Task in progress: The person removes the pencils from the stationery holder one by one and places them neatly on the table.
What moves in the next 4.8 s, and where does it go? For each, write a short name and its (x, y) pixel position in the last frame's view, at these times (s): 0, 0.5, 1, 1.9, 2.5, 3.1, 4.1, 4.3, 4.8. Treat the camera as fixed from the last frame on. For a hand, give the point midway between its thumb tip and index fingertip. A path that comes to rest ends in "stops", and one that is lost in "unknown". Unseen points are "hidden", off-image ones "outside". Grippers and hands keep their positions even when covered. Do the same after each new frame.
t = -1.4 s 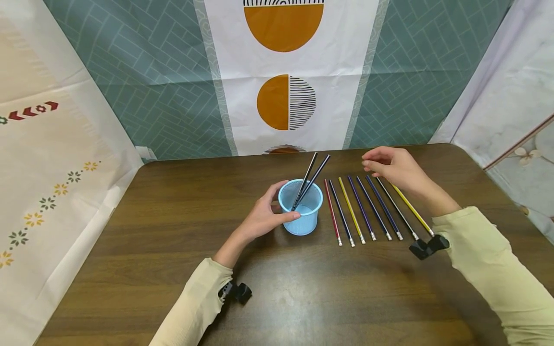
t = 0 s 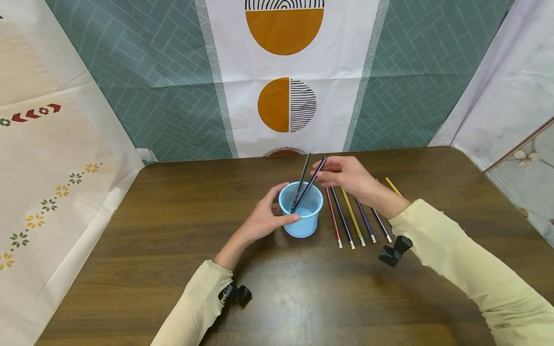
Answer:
dark blue pencil: (309, 185) (301, 185) (301, 186) (314, 177) (325, 164) (339, 148) (365, 158) (369, 158) (372, 169)
right hand: (312, 172) (300, 173) (298, 176) (313, 166) (324, 154) (340, 135) (363, 137) (366, 138) (366, 148)

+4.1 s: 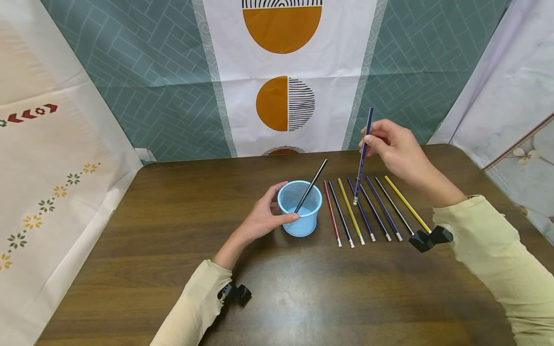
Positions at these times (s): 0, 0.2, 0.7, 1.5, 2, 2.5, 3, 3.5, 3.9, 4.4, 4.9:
dark blue pencil: (364, 157) (367, 157) (371, 168) (384, 176) (396, 174) (410, 180) (422, 184) (426, 192) (425, 196) (424, 201) (423, 202)
right hand: (361, 136) (365, 137) (365, 147) (376, 155) (387, 154) (396, 159) (406, 165) (410, 172) (411, 177) (408, 184) (406, 185)

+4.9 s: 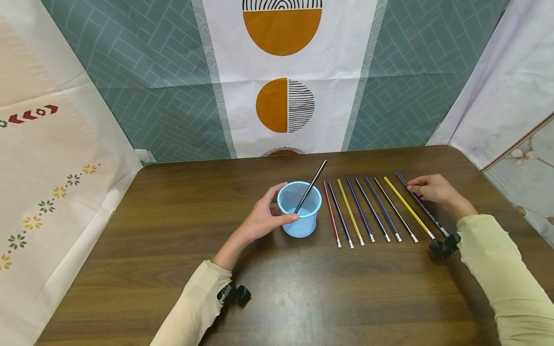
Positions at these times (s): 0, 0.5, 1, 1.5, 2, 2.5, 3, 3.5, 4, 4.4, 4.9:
black pencil: (310, 187) (310, 187) (310, 187) (310, 187) (310, 187) (310, 187) (310, 187) (310, 187) (302, 187) (297, 189) (294, 190)
right hand: (406, 187) (406, 187) (406, 181) (396, 169) (373, 165) (350, 171) (331, 175) (315, 178) (302, 175) (295, 180) (291, 185)

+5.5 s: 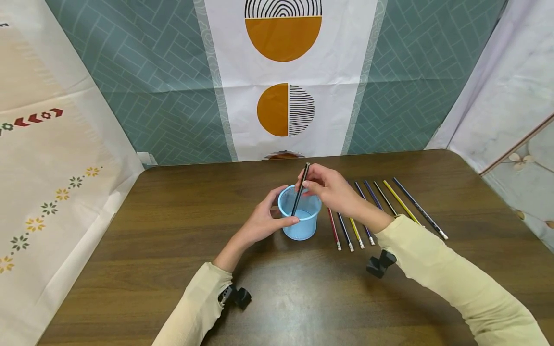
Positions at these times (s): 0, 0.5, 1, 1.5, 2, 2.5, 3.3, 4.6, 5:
black pencil: (299, 190) (312, 183) (335, 160) (359, 153) (377, 160) (392, 169) (415, 177) hidden (434, 202)
right hand: (298, 183) (312, 169) (337, 141) (358, 131) (370, 134) (383, 144) (403, 155) unknown

